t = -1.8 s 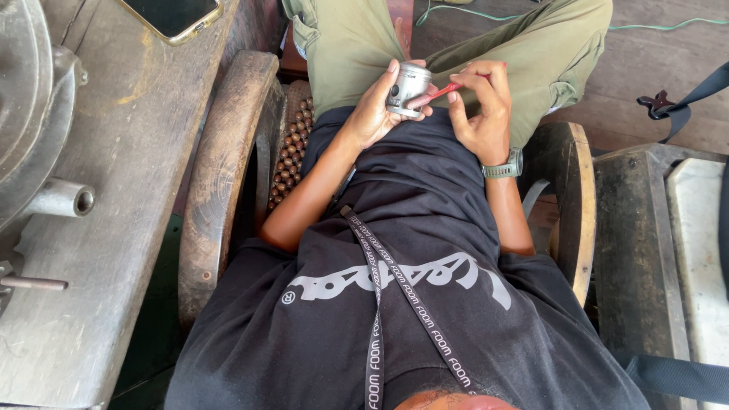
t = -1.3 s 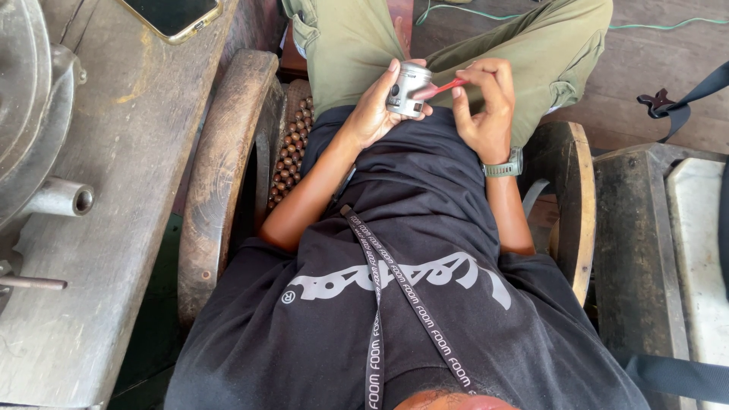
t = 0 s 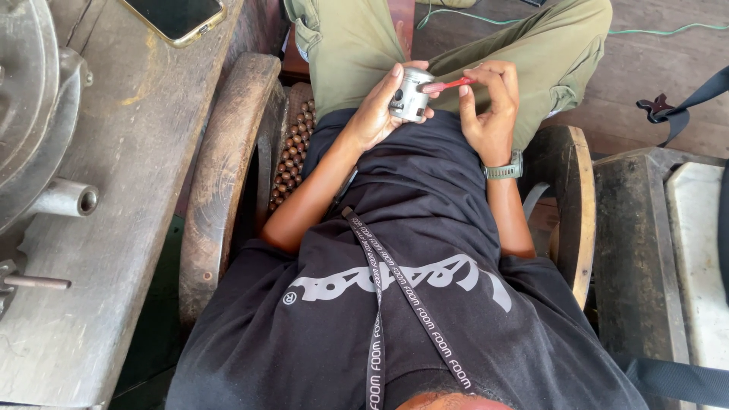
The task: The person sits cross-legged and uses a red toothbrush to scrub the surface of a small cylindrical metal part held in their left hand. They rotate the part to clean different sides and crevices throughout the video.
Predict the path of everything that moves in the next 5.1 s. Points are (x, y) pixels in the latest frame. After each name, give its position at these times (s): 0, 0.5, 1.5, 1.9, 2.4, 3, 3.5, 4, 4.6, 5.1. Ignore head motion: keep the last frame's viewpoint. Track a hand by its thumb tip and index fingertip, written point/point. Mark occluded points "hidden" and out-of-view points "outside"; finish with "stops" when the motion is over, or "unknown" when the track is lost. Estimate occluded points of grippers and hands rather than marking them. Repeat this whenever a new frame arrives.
silver metal piston: (411, 95) (413, 94) (406, 91) (412, 97) (413, 92) (413, 93) (406, 88) (399, 86) (390, 89) (397, 96)
red toothbrush: (467, 81) (455, 89) (471, 82) (462, 87) (464, 85) (465, 87) (473, 82) (481, 78) (482, 78) (467, 87)
left hand: (398, 67)/(428, 67) (397, 68)/(426, 65) (392, 73)/(420, 59) (397, 76)/(424, 65) (400, 78)/(420, 61) (405, 85)/(421, 49) (419, 95)/(409, 49) (402, 87)/(404, 52) (375, 73)/(408, 53) (389, 82)/(414, 57)
right hand: (467, 85)/(465, 73) (454, 93)/(452, 82) (469, 85)/(468, 73) (461, 92)/(460, 78) (465, 89)/(464, 78) (465, 90)/(464, 78) (473, 86)/(471, 76) (482, 80)/(482, 72) (484, 81)/(483, 71) (465, 91)/(465, 81)

